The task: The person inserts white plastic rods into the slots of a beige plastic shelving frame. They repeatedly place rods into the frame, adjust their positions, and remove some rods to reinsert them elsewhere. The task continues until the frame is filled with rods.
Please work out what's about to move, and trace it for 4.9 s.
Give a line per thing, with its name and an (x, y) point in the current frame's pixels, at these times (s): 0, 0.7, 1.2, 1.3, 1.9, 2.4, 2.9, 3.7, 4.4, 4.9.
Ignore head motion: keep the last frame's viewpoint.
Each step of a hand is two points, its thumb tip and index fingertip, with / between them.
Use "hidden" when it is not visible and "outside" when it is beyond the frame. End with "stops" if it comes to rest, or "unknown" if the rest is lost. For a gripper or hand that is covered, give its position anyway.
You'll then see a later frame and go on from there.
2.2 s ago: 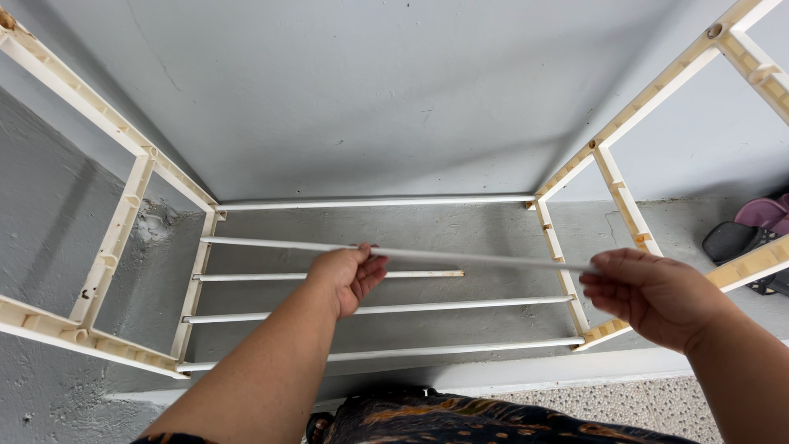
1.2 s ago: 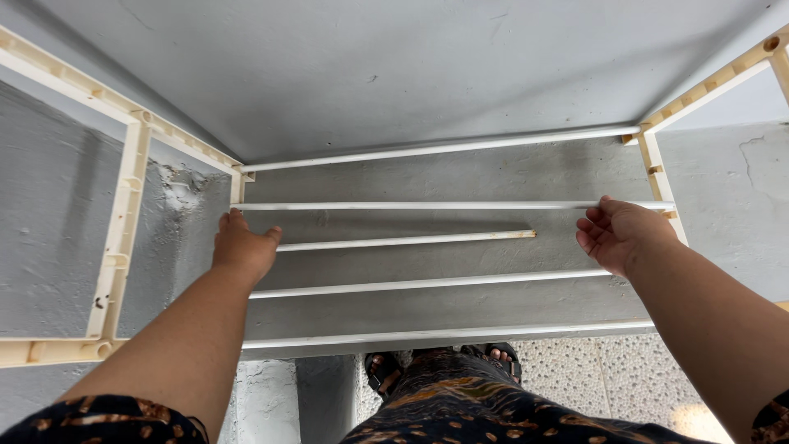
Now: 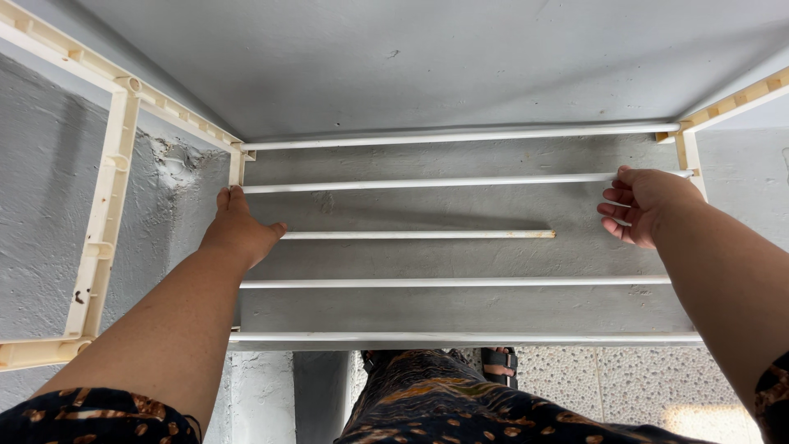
long white plastic rod: (466, 181) (450, 179) (450, 179) (450, 179) (459, 150) (452, 157) (449, 190) (438, 188) stops
short white plastic rod: (394, 234) (394, 234) (394, 234) (394, 234) (360, 238) (358, 235) (384, 242) (382, 231) (367, 208) (398, 231)
long white plastic rod: (466, 337) (466, 337) (466, 337) (466, 337) (483, 376) (477, 417) (476, 441) outside stops
long white plastic rod: (460, 136) (460, 136) (460, 136) (460, 136) (457, 101) (451, 107) (448, 150) (438, 137) stops
long white plastic rod: (462, 282) (462, 282) (462, 282) (462, 282) (472, 288) (462, 292) (459, 299) (445, 295) stops
beige ladder-like plastic side frame: (106, 210) (111, 191) (111, 191) (117, 194) (24, 187) (11, 171) (118, 187) (138, 185) (103, 212) (104, 235)
beige ladder-like plastic side frame: (740, 105) (740, 105) (740, 105) outside outside outside outside (725, 111) stops
left hand: (280, 227)/(232, 186) (243, 308)/(230, 314) (205, 299)/(188, 307) (190, 298)/(190, 310) (146, 309)/(158, 323) (133, 308)/(148, 325) (186, 310)/(195, 325) (229, 320)/(231, 325) (204, 203)/(192, 215) (251, 208)/(236, 205)
right hand: (623, 169)/(614, 184) (662, 331)/(685, 372) (718, 318)/(716, 307) (721, 320)/(716, 314) outside outside/(787, 305) (745, 312)/(749, 307) (509, 241)/(507, 217) (509, 226)/(513, 227) (509, 227)/(528, 234)

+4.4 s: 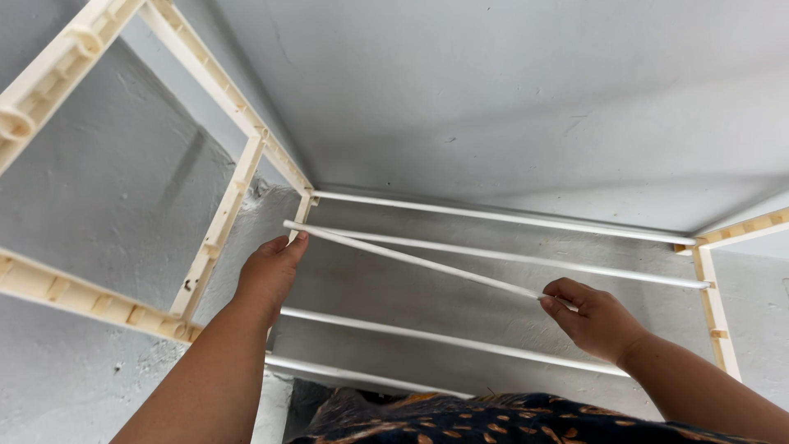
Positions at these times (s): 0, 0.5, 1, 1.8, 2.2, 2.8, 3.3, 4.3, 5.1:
short white plastic rod: (425, 263) (446, 291) (469, 301) stops
long white plastic rod: (496, 216) (496, 216) (496, 216) (466, 215) (466, 212) (471, 204) (456, 208) (447, 204) (443, 197)
beige ladder-like plastic side frame: (219, 228) (210, 245) (187, 265) (199, 272) (198, 276) (200, 262) (215, 270) (220, 280) (229, 280)
left hand: (305, 235)/(284, 243) (329, 246)/(315, 241) (304, 210)/(283, 214) (300, 212)/(291, 212) (303, 212)/(294, 213) (297, 239)/(294, 239) (311, 218)/(299, 222) (306, 227)/(294, 231) (311, 220)/(298, 225)
right hand: (543, 299)/(544, 301) (542, 300)/(556, 311) (478, 229)/(496, 237) (433, 212)/(462, 234) (420, 212)/(441, 229) (417, 214)/(415, 200) (387, 211)/(398, 220) (377, 213)/(409, 228) (378, 213)/(408, 218)

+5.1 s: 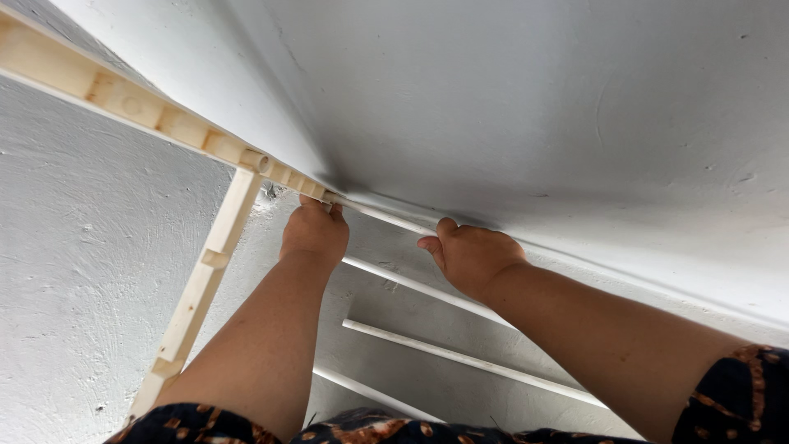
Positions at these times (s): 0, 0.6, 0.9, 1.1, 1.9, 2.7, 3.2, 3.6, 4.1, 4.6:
long white plastic rod: (518, 263) (537, 278) (587, 285) (587, 285) (587, 285) (587, 285) (602, 274) (609, 282) (578, 278) (549, 269)
beige ladder-like plastic side frame: (206, 277) (192, 240) (162, 211) (181, 175) (274, 50) (229, 168) stops
left hand: (333, 208)/(314, 203) (332, 194)/(311, 186) (331, 180)/(302, 171) (345, 167)/(310, 155) (361, 147)/(319, 142) (662, 327)/(663, 313) (744, 374)/(739, 359) (772, 381)/(759, 366) (779, 382)/(747, 368) (645, 409)/(647, 362)
right hand: (423, 242)/(456, 253) (447, 245)/(464, 258) (580, 329)/(589, 311) (668, 424)/(678, 417) outside outside (770, 403)/(730, 401) (772, 405)/(737, 412) (764, 404)/(728, 413) (756, 416)/(725, 424)

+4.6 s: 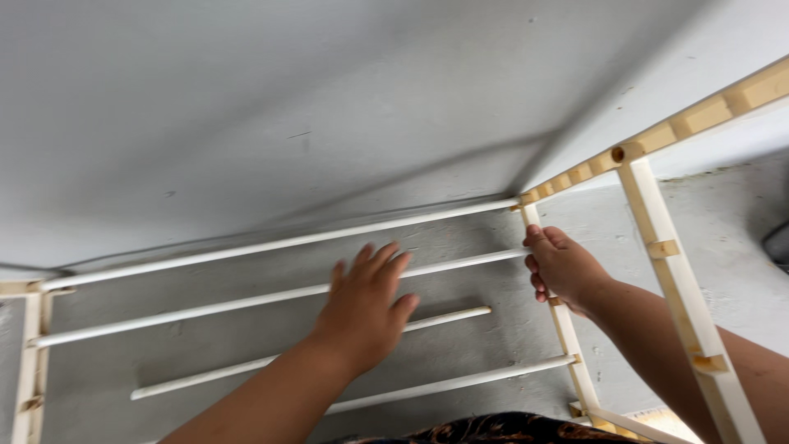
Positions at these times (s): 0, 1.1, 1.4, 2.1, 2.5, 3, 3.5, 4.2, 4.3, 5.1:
beige ladder-like plastic side frame: (31, 370) (31, 370) (31, 370) (31, 370) outside (30, 354) (27, 356) (1, 389) (4, 390) outside
beige ladder-like plastic side frame: (678, 284) outside stops
left hand: (411, 299)/(404, 255) outside outside outside outside outside outside outside outside outside
right hand: (527, 228)/(521, 252) outside outside outside outside outside outside outside outside outside

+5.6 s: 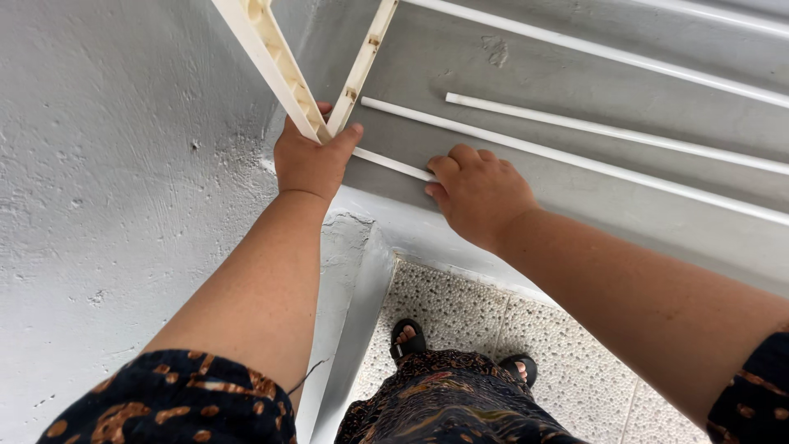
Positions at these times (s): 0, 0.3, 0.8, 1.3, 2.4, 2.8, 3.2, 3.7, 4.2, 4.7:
long white plastic rod: (413, 171) (606, 229) (627, 238) (613, 247) outside outside outside outside outside outside
beige ladder-like plastic side frame: (256, 19) outside outside stops
left hand: (355, 126)/(327, 110) (359, 133)/(315, 107) (530, 223)/(527, 169) (542, 219)/(549, 216) (727, 321)/(688, 301) outside (668, 105)/(663, 118) (659, 43)/(657, 58) (636, 32)/(634, 40) (638, 26)/(637, 38)
right hand: (430, 189)/(436, 170) (477, 192)/(478, 170) (689, 280)/(700, 257) (788, 352)/outside outside outside outside outside outside outside

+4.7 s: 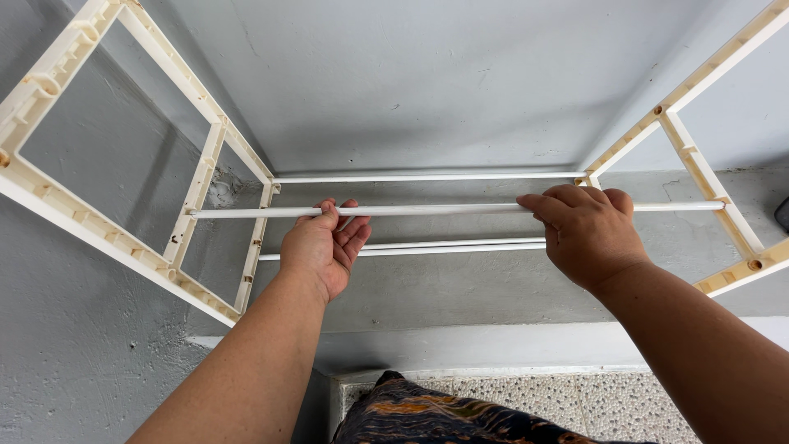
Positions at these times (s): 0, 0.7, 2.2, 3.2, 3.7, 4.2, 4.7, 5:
long white plastic rod: (454, 210) (462, 205) (481, 216) (468, 217) (452, 206) stops
beige ladder-like plastic side frame: (196, 195) (196, 195) (222, 202) (208, 198) stops
left hand: (329, 202)/(335, 205) (336, 195)/(339, 201) (227, 269)/(226, 263) (291, 264)/(243, 209) (307, 285)/(243, 234) (370, 420)/(343, 391) (365, 361)/(346, 323) (368, 325)/(348, 290)
right hand: (546, 213)/(524, 203) (549, 211)/(529, 199) (561, 222)/(551, 215) (567, 230)/(574, 197) (561, 250)/(591, 189) (543, 325)/(542, 300) (520, 317)/(522, 292) (505, 305)/(510, 279)

